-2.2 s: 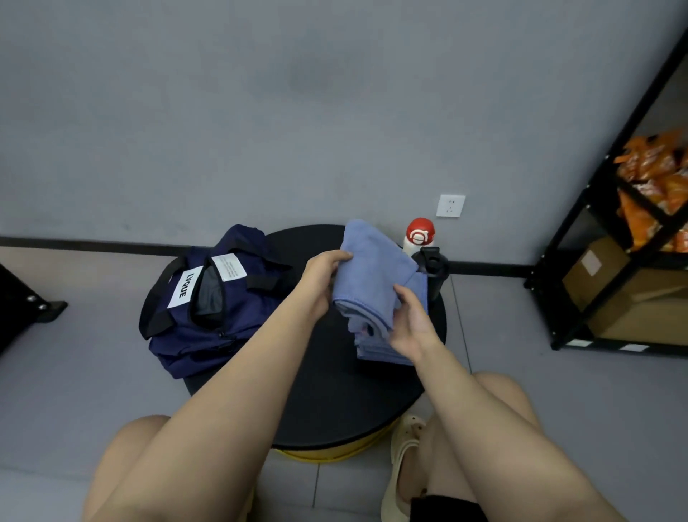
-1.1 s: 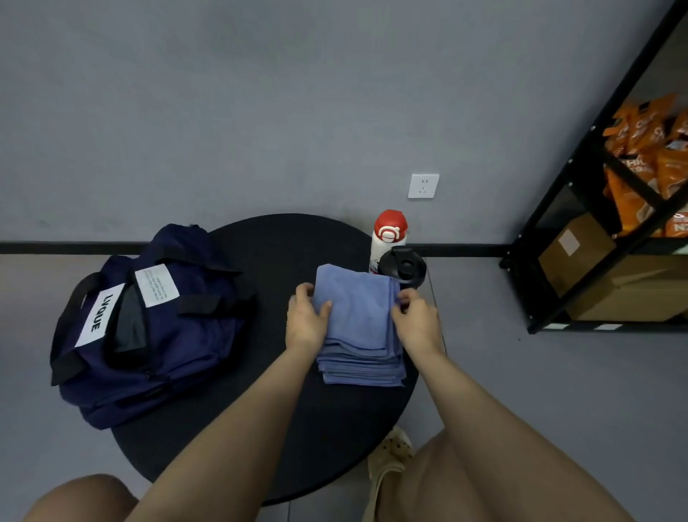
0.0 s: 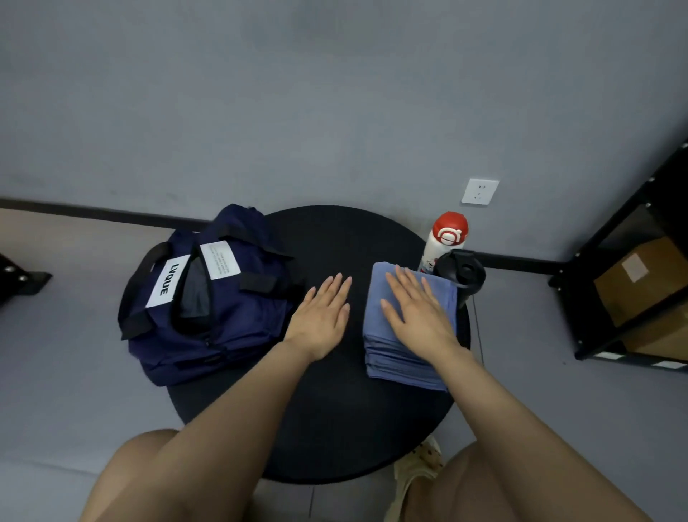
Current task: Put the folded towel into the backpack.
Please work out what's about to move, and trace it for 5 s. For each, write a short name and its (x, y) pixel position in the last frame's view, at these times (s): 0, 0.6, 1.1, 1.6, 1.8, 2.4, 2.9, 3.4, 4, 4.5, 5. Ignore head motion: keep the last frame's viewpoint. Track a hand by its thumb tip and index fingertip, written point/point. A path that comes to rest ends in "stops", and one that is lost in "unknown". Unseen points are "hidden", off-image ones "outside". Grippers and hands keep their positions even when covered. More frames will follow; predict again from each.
navy duffel bag: (206, 296) (206, 296) (209, 298) (208, 299) (206, 303) (225, 333) (253, 358) (260, 355) (262, 344) stops
left hand: (345, 301)/(346, 272) (187, 290)/(180, 270) (186, 277)/(176, 264) (154, 286)/(165, 263) (147, 291)/(164, 266) (147, 284)/(169, 255) (183, 319)/(209, 279) (207, 304)/(221, 262) (205, 277)/(213, 247) (203, 291)/(225, 246) (206, 293)/(227, 250)
right hand: (383, 300)/(391, 268) (231, 278)/(241, 251) (197, 272)/(211, 250) (229, 258)/(229, 256) (237, 259)/(238, 260) (287, 264)/(289, 272) (318, 290)/(321, 293) (313, 284)/(312, 280) (313, 254)/(306, 240) (294, 276)/(297, 266) (351, 307)/(389, 274)

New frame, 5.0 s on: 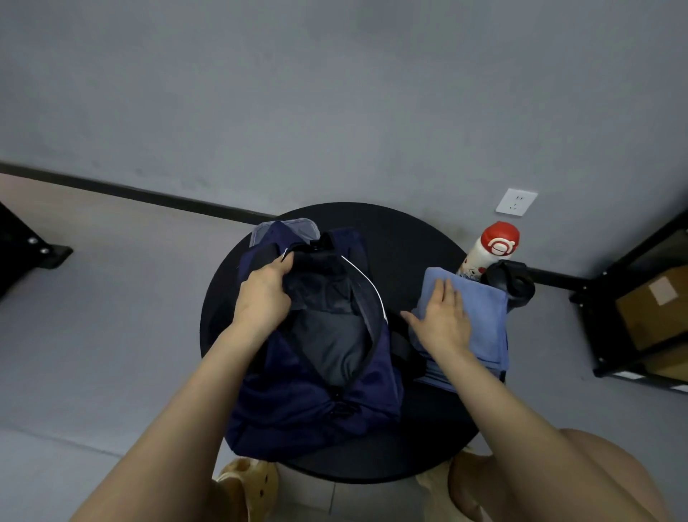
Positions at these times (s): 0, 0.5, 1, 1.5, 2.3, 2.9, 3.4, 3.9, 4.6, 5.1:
folded blue towel: (466, 316) (466, 314) (462, 323) (472, 316) (468, 321) (467, 321) (467, 319) (381, 289) (356, 283) (308, 278)
left hand: (271, 285)/(293, 244) (264, 289)/(288, 249) (266, 291)/(288, 251) (264, 292)/(288, 250) (266, 292)/(288, 251) (264, 295)/(285, 254) (261, 296)/(283, 251) (251, 295)/(272, 242) (247, 292)/(258, 249) (251, 297)/(261, 247)
right hand: (403, 311)/(443, 281) (443, 299)/(452, 294) (414, 332)/(438, 307) (473, 307)/(470, 312) (453, 310)/(472, 304) (449, 310)/(467, 300) (451, 307)/(469, 302) (380, 276)/(392, 256) (357, 282)/(367, 254) (309, 280)/(313, 256)

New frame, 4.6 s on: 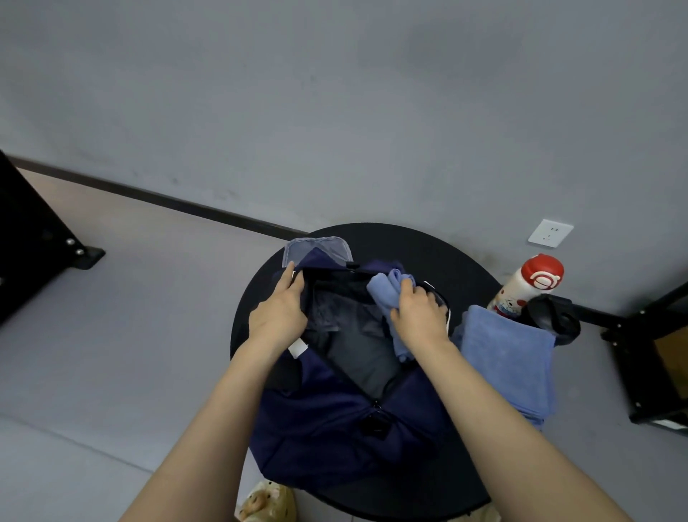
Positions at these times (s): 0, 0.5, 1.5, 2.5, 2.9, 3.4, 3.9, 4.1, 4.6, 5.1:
folded blue towel: (396, 308) (347, 299) (338, 299) (337, 310) (339, 312) (343, 321) stops
left hand: (289, 311)/(302, 268) (294, 316)/(305, 267) (293, 317)/(309, 262) (293, 323)/(307, 267) (293, 321)/(306, 267) (297, 320)/(307, 270) (307, 325)/(322, 273) (307, 327)/(323, 276) stops
right hand: (398, 307)/(408, 280) (350, 302)/(354, 278) (328, 307)/(347, 289) (313, 332)/(324, 310) (312, 337)/(325, 311) (317, 319)/(328, 293) (377, 290)/(380, 268) (436, 301)/(443, 284) (450, 347)/(487, 333) (490, 345)/(494, 349)

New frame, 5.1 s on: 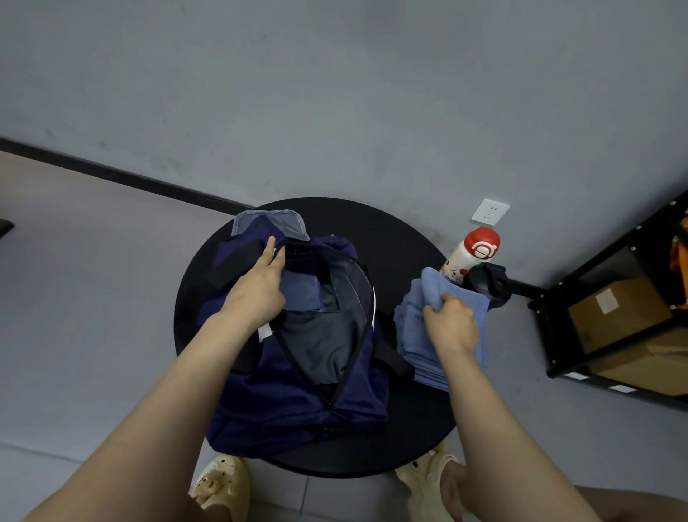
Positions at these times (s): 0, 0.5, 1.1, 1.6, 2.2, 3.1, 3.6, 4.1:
folded blue towel: (453, 310) (448, 310) (445, 316) (444, 316) (443, 313) (346, 334) (328, 301) (298, 289)
left hand: (259, 293)/(278, 243) (260, 295)/(278, 243) (261, 295)/(280, 244) (262, 294)/(281, 245) (262, 291)/(281, 243) (261, 293)/(278, 243) (248, 293)/(266, 240) (242, 290)/(262, 235)
right hand: (435, 307)/(439, 312) (445, 300)/(454, 305) (447, 305)/(462, 316) (445, 306)/(455, 311) (445, 300)/(450, 305) (334, 313)/(344, 311) (325, 283)/(327, 286) (291, 269)/(303, 280)

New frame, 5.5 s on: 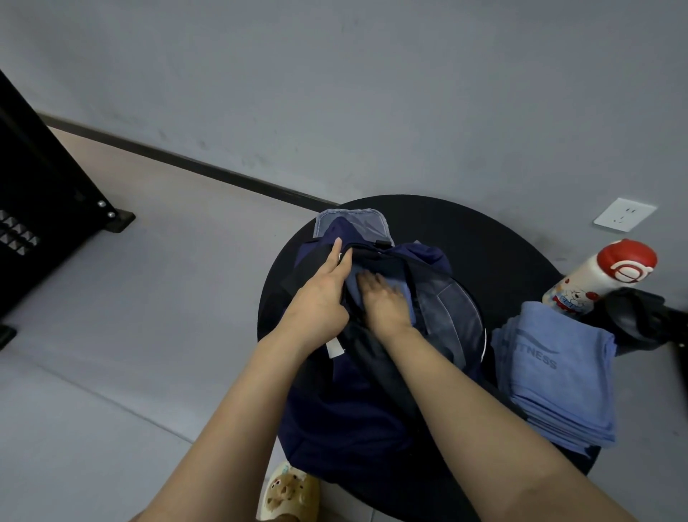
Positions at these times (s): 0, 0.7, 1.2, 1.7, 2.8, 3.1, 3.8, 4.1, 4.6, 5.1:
navy duffel bag: (374, 353) (373, 353) (374, 356) (381, 364) stops
folded blue towel with lettering: (561, 368) (561, 368) (561, 368) (561, 368) (576, 370) (575, 374) (567, 370) (564, 367) (558, 355) (475, 310)
left hand: (326, 307)/(349, 245) (329, 309)/(346, 246) (333, 312)/(358, 253) (346, 318)/(371, 262) (343, 311)/(371, 255) (345, 311)/(373, 256) (346, 312)/(374, 258) (345, 313)/(374, 258) (341, 305)/(364, 251) (338, 308)/(359, 251)
right hand: (363, 303)/(360, 268) (345, 317)/(354, 287) (350, 312)/(362, 278) (426, 310)/(432, 276) (553, 351)/(545, 345) (549, 360)/(544, 324) (556, 356)/(598, 363) (552, 353)/(573, 375) (552, 343)/(577, 346) (476, 301)/(495, 290)

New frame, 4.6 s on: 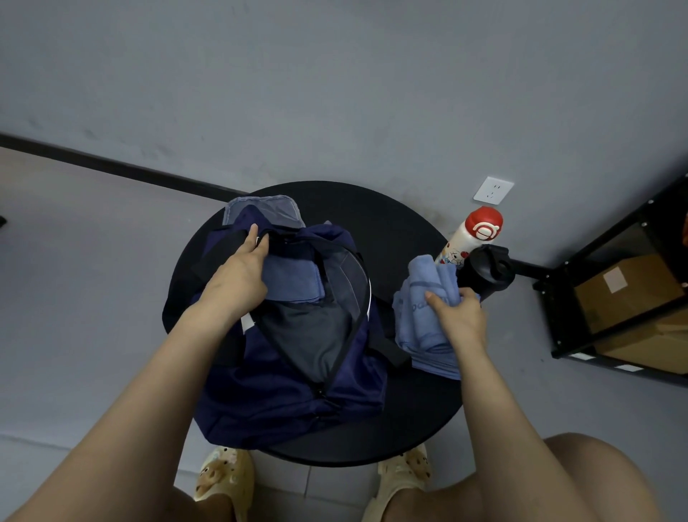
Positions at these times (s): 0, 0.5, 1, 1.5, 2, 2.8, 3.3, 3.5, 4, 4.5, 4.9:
navy duffel bag: (288, 329) (287, 330) (281, 328) (277, 322) (277, 322) (274, 320) (275, 320) (274, 322) (277, 328) (282, 330) (283, 329)
folded blue towel with lettering: (433, 301) (359, 268) (292, 272) (278, 261) (291, 274) stops
left hand: (242, 280)/(262, 228) (239, 282)/(257, 228) (237, 280)/(248, 220) (226, 277)/(243, 214) (232, 281)/(242, 218) (223, 279)/(238, 219) (228, 281)/(239, 221) (227, 280)/(241, 222) (246, 277)/(254, 224) (246, 282)/(261, 230) (253, 281)/(267, 231)
right hand: (429, 293)/(449, 293) (359, 261)/(376, 251) (297, 260)/(308, 251) (265, 261)/(293, 244) (250, 299)/(257, 263) (254, 277)/(276, 254) (251, 289)/(262, 260) (253, 286)/(263, 259) (275, 271)/(286, 242) (387, 282)/(392, 264) (393, 311)/(420, 302)

